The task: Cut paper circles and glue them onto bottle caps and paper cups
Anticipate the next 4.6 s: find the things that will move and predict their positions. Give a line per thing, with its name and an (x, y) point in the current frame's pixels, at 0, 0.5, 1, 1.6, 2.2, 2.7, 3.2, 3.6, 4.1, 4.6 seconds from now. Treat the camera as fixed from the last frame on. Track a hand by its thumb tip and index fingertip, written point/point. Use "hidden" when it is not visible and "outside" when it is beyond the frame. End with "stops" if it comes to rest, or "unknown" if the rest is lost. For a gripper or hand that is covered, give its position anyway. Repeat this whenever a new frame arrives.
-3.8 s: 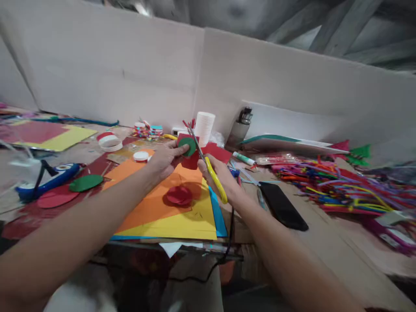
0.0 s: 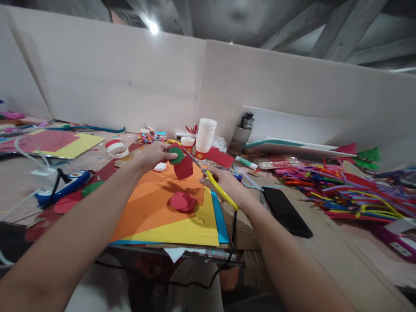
yellow-handled scissors: (211, 177) (216, 166) (221, 156) (220, 158) (221, 160) (218, 162) (208, 165) stops
small green paper circle: (176, 155) (189, 169) (201, 157) (200, 162) (200, 161) (196, 163) (180, 145) (173, 143) (184, 149) (186, 150)
red paper piece: (183, 166) (188, 176) (188, 172) (185, 178) (188, 178) (190, 174) (185, 153) (177, 153) (188, 160) (188, 163)
left hand: (181, 157)/(181, 155) (193, 171)/(191, 168) (195, 159)/(195, 154) (197, 164)/(199, 165) (200, 165)/(199, 167) (203, 161)/(200, 162) (183, 142)/(179, 142) (177, 140)/(173, 140) (189, 147)/(186, 146) (190, 147)/(188, 148)

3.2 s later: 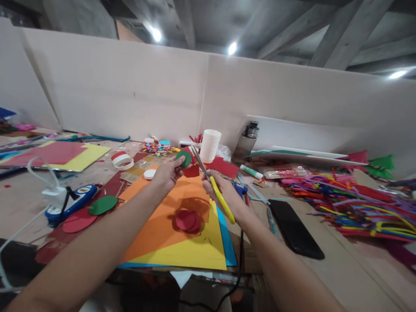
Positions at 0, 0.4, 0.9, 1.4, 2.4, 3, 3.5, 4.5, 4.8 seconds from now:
small green paper circle: (184, 159) (178, 158) (188, 165) (190, 166) (191, 167) (190, 168) (189, 168) (188, 172) (189, 174)
red paper piece: (190, 167) (182, 168) (193, 176) (193, 179) (193, 179) (193, 180) stops
left hand: (187, 156)/(184, 156) (181, 155)/(177, 154) (193, 163)/(190, 162) (195, 164)/(192, 163) (196, 164)/(193, 164) (196, 165)/(192, 165) (193, 165)/(192, 165) (193, 170)/(190, 171) (193, 173)/(190, 174)
right hand: (201, 184)/(203, 183) (199, 189)/(205, 193) (199, 185)/(198, 182) (198, 183)/(196, 176) (199, 182)/(199, 181) (200, 184)/(200, 185) (201, 184)/(206, 189) (201, 187)/(209, 192) (200, 189)/(207, 193)

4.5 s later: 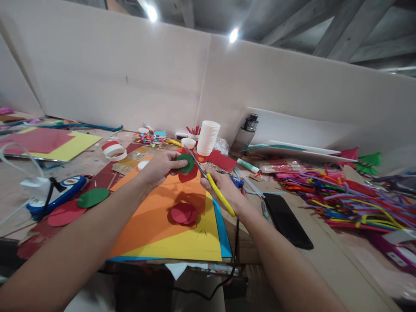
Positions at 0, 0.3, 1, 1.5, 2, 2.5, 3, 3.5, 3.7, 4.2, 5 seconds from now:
yellow-handled scissors: (210, 179) (209, 181) (208, 184) (208, 185) (216, 177) (210, 185) (210, 184) (220, 173) (221, 172) (222, 172) (216, 176)
small green paper circle: (185, 164) (186, 166) (182, 169) (180, 173) (184, 168) (184, 171) (184, 170) (183, 162) (184, 164) (185, 197) (188, 176)
red paper piece: (188, 173) (188, 175) (184, 177) hidden hidden hidden hidden hidden hidden (185, 205) (188, 206)
left hand: (191, 162)/(187, 163) (190, 165)/(187, 166) (185, 171)/(185, 170) (182, 174)/(184, 175) (185, 169)/(182, 172) (184, 172)/(186, 173) (184, 172)/(187, 173) (188, 161)/(183, 165) (190, 164)/(187, 166) (185, 198)/(185, 195) (190, 177)/(185, 175)
right hand: (199, 180)/(207, 185) (197, 182)/(205, 186) (196, 189)/(200, 182) (199, 192)/(203, 184) (205, 178)/(204, 173) (200, 189)/(203, 180) (201, 188)/(204, 179) (207, 173)/(210, 177) (208, 172)/(211, 175) (210, 170)/(213, 173) (210, 180)/(213, 171)

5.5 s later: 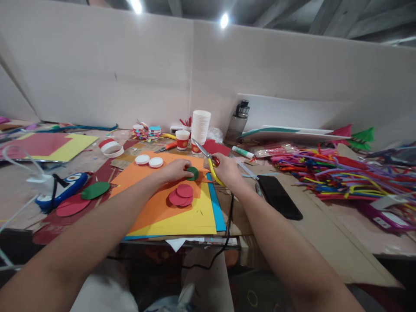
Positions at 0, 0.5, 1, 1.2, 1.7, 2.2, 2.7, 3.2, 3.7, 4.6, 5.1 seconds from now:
yellow-handled scissors: (211, 162) (205, 168) (220, 152) (219, 153) (223, 152) (217, 154) (218, 152) (218, 154) (212, 156) (200, 164) (199, 164)
small green paper circle: (192, 174) (192, 174) (190, 158) (197, 167) (190, 157) (193, 161) (197, 160) (196, 161) (187, 155) (176, 146) (176, 147)
jagged red paper scrap: hidden hidden (209, 146) (207, 151) (205, 152) (201, 152) (201, 153) (202, 152) (192, 149) (179, 139) (178, 140)
left hand: (193, 175)/(191, 172) (192, 176)/(191, 173) (186, 159)/(189, 162) (193, 166)/(196, 171) (193, 157)/(188, 160) (194, 160)/(189, 161) (198, 161)/(196, 160) (198, 160)/(199, 160) (191, 152)/(191, 152) (179, 142)/(175, 143) (179, 142)/(176, 143)
right hand: (207, 165)/(210, 158) (208, 170)/(203, 162) (209, 148)/(213, 150) (205, 151)/(214, 149) (209, 150)/(219, 146) (200, 156)/(210, 147) (202, 156)/(212, 148) (202, 158)/(211, 149) (198, 155)/(207, 145) (188, 165)/(192, 169) (186, 167)/(195, 170)

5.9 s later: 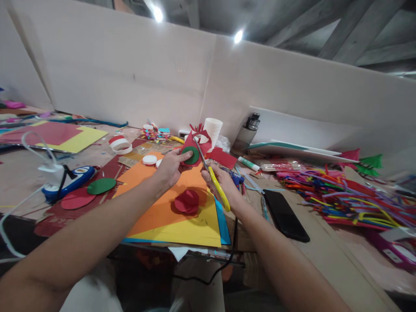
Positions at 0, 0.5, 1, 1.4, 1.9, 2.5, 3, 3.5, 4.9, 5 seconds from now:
small green paper circle: (190, 156) (190, 158) (190, 157) (188, 157) (184, 159) (179, 160) (180, 165) (195, 177) (198, 151) (198, 152)
jagged red paper scrap: (193, 148) (194, 150) (193, 152) (190, 154) (185, 163) (179, 168) (180, 172) hidden (193, 148) (194, 148)
left hand: (196, 152)/(192, 151) (196, 154)/(193, 153) (196, 155)/(193, 154) (193, 156)/(191, 155) (189, 159)/(188, 158) (185, 162)/(185, 160) (184, 167)/(183, 164) (199, 179)/(200, 177) (202, 147)/(197, 145) (203, 147)/(198, 145)

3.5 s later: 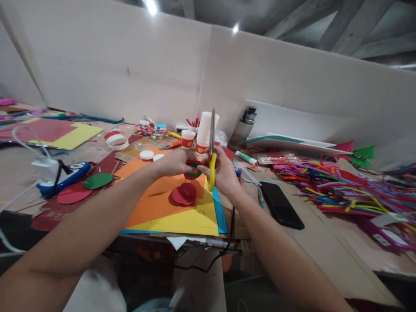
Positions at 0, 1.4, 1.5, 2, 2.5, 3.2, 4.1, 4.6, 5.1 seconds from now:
small green paper circle: (192, 169) (194, 144) (195, 144) (194, 144) (196, 146) (193, 147) (190, 150) stops
left hand: (196, 171)/(197, 169) (199, 139)/(194, 138) (199, 140)/(195, 138) (199, 140)/(193, 139) (199, 142)/(196, 140) (199, 143)/(195, 141) (198, 148)/(194, 146) (198, 147)/(195, 146) (195, 149)/(192, 147)
right hand: (196, 167)/(204, 151) (201, 160)/(205, 165) (201, 161)/(205, 166) (201, 162)/(205, 168) (203, 161)/(205, 166) (203, 163)/(207, 169) stops

